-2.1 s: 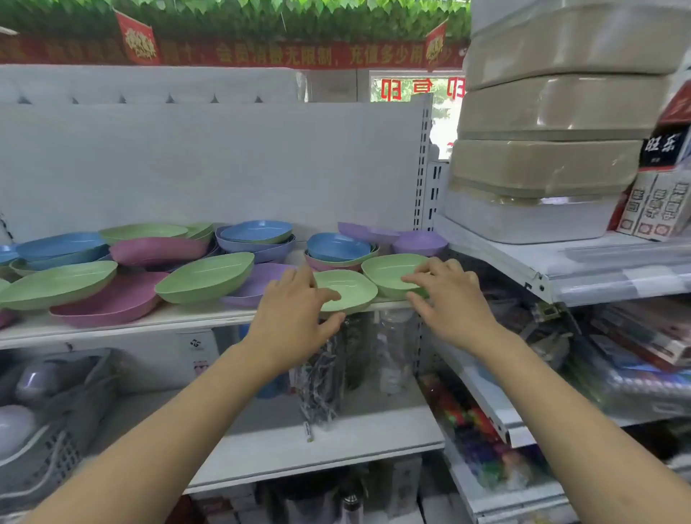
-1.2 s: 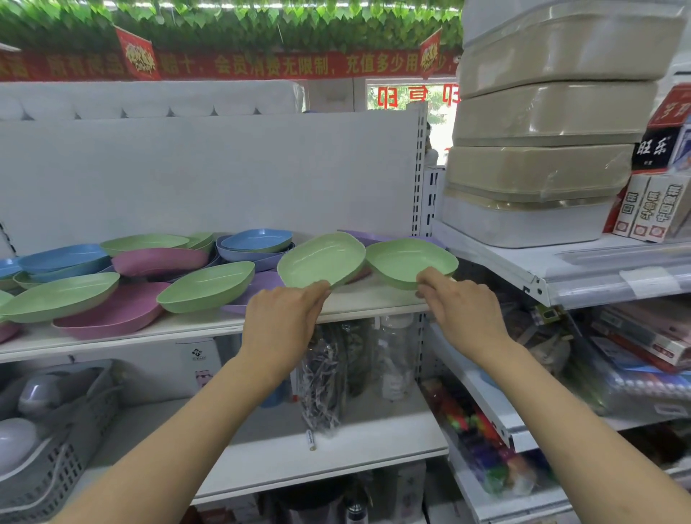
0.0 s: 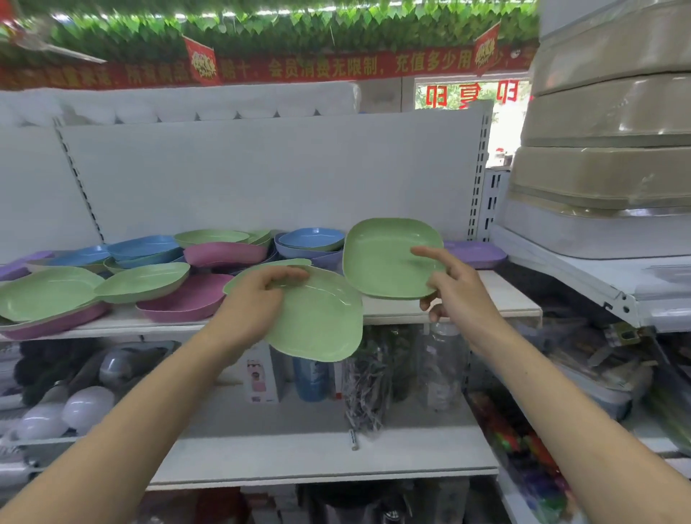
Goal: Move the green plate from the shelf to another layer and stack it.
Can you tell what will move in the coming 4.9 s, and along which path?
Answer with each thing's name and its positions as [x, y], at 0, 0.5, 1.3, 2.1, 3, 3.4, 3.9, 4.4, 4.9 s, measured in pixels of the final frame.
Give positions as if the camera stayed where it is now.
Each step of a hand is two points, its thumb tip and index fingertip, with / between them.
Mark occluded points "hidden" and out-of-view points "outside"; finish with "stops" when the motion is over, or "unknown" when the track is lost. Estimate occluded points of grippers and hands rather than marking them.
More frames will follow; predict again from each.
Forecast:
light green plate: [313, 313] [22, 416] hidden outside outside outside outside outside outside
green square plate: [393, 257] [124, 308] outside outside outside outside outside outside outside
left hand: [273, 293]/[311, 273] outside/[22, 357] unknown
right hand: [433, 281]/[412, 249] [176, 299]/[142, 293] outside outside outside outside outside outside outside

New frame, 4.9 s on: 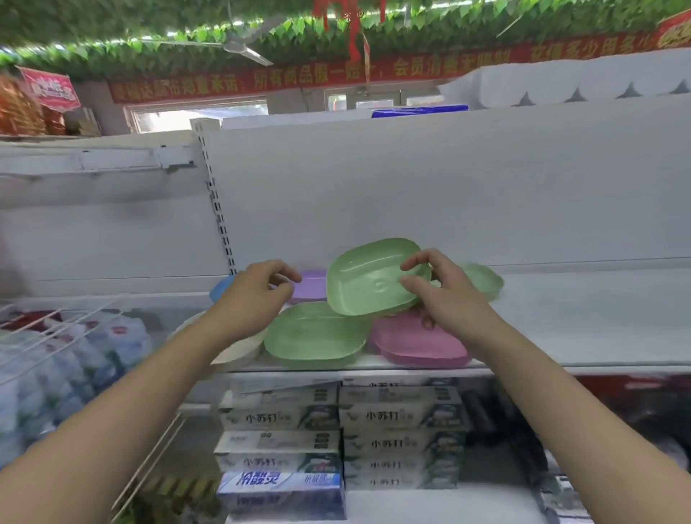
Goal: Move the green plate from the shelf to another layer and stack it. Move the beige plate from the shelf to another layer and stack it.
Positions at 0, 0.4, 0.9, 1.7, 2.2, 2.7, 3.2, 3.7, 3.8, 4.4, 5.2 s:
green square plate: [378, 277] [313, 316] [324, 326] [292, 323] stops
left hand: [286, 286]/[300, 282] [199, 312]/[214, 307] [228, 313]/[243, 309] [341, 345]/[361, 346] outside unknown
right hand: [405, 275]/[405, 268] [313, 316]/[333, 284] [334, 329]/[358, 312] [407, 353]/[409, 343] outside unknown

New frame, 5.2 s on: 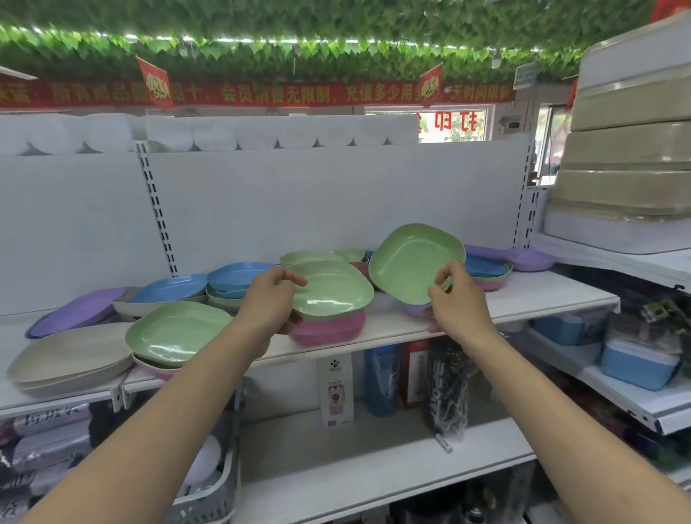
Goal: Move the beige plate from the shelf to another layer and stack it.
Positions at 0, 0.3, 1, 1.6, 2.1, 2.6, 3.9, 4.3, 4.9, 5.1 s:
light green plate: [327, 287] [316, 304] outside outside outside outside outside outside outside outside
green square plate: [417, 264] [383, 283] [51, 362] outside outside outside outside stops
left hand: [281, 290]/[304, 282] [270, 288]/[299, 286] outside unknown
right hand: [436, 288]/[435, 282] [421, 282]/[398, 276] [72, 362]/[54, 351] outside outside outside outside outside outside outside

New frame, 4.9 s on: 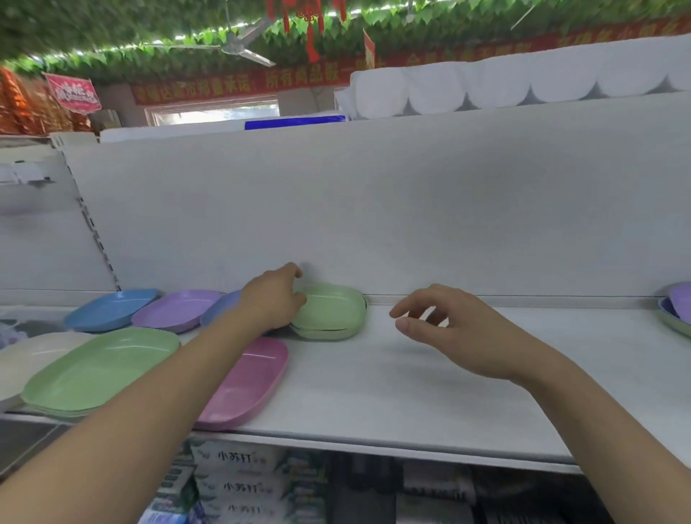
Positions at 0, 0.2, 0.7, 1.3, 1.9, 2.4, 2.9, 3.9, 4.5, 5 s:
beige plate: hidden hidden hidden outside outside outside outside outside outside [6, 328]
left hand: [300, 293]/[298, 273] [309, 300]/[313, 287] [370, 325]/[382, 317] outside outside outside outside unknown
right hand: [400, 317]/[394, 318] [370, 323]/[367, 324] [415, 341]/[409, 335] unknown

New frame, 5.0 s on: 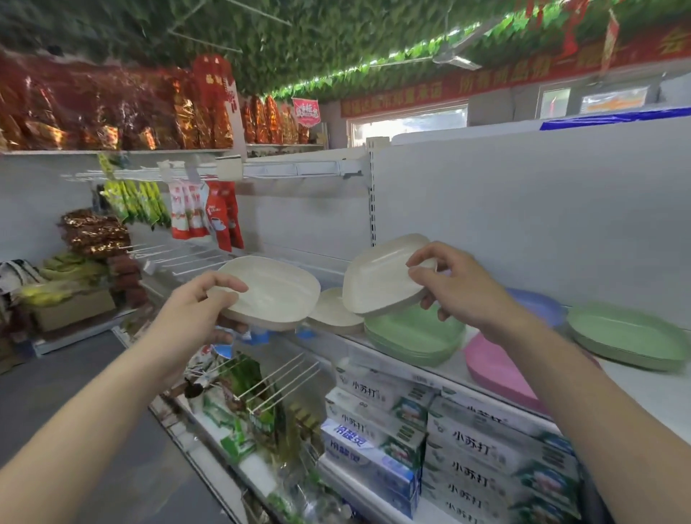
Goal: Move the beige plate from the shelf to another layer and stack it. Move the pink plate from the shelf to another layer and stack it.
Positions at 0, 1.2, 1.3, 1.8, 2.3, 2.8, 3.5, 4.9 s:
beige plate: [266, 292] [328, 291] [328, 292] [340, 302] stops
beige plate: [387, 274] [319, 318] [319, 318] [319, 318] [319, 318] [319, 318] hidden hidden
left hand: [231, 294]/[245, 291] [307, 277]/[315, 266] [306, 277]/[314, 267] [311, 294]/[324, 285] [310, 280]/[318, 278] [463, 343]/[472, 345] unknown
right hand: [414, 269]/[409, 267] [354, 292]/[369, 316] [353, 288]/[368, 306] [353, 302]/[369, 302] [347, 295]/[359, 296] [479, 394]/[495, 381] unknown

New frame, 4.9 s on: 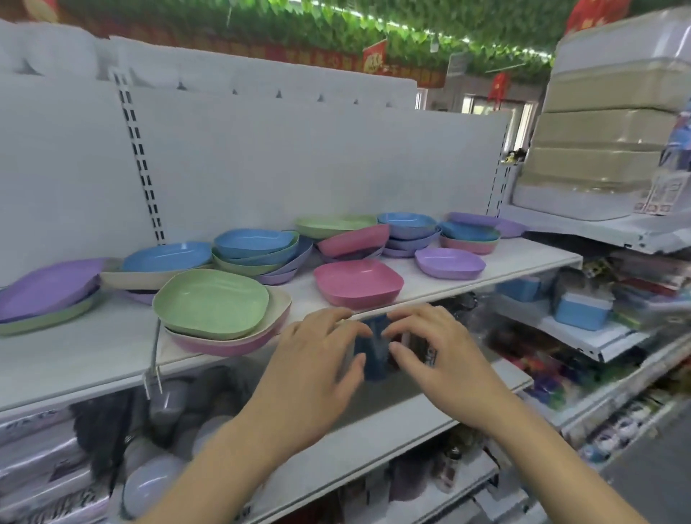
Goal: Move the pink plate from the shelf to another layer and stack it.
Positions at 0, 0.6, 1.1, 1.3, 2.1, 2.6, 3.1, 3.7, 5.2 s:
pink square plate: [358, 282] [358, 282] [367, 265] [365, 271] [359, 273] [314, 284] hidden hidden hidden
pink square plate: [354, 240] [360, 239] [356, 238] [363, 230] [377, 210] [352, 218] outside hidden hidden
left hand: [359, 358]/[367, 335] [355, 295]/[348, 279] [365, 272]/[360, 276] [371, 263]/[365, 271] [336, 279]/[355, 268] [279, 290]/[307, 277] unknown
right hand: [392, 346]/[383, 340] [399, 243]/[391, 226] [383, 234]/[388, 231] [395, 217]/[398, 220] [421, 214]/[407, 209] [394, 215]/[388, 212] outside unknown

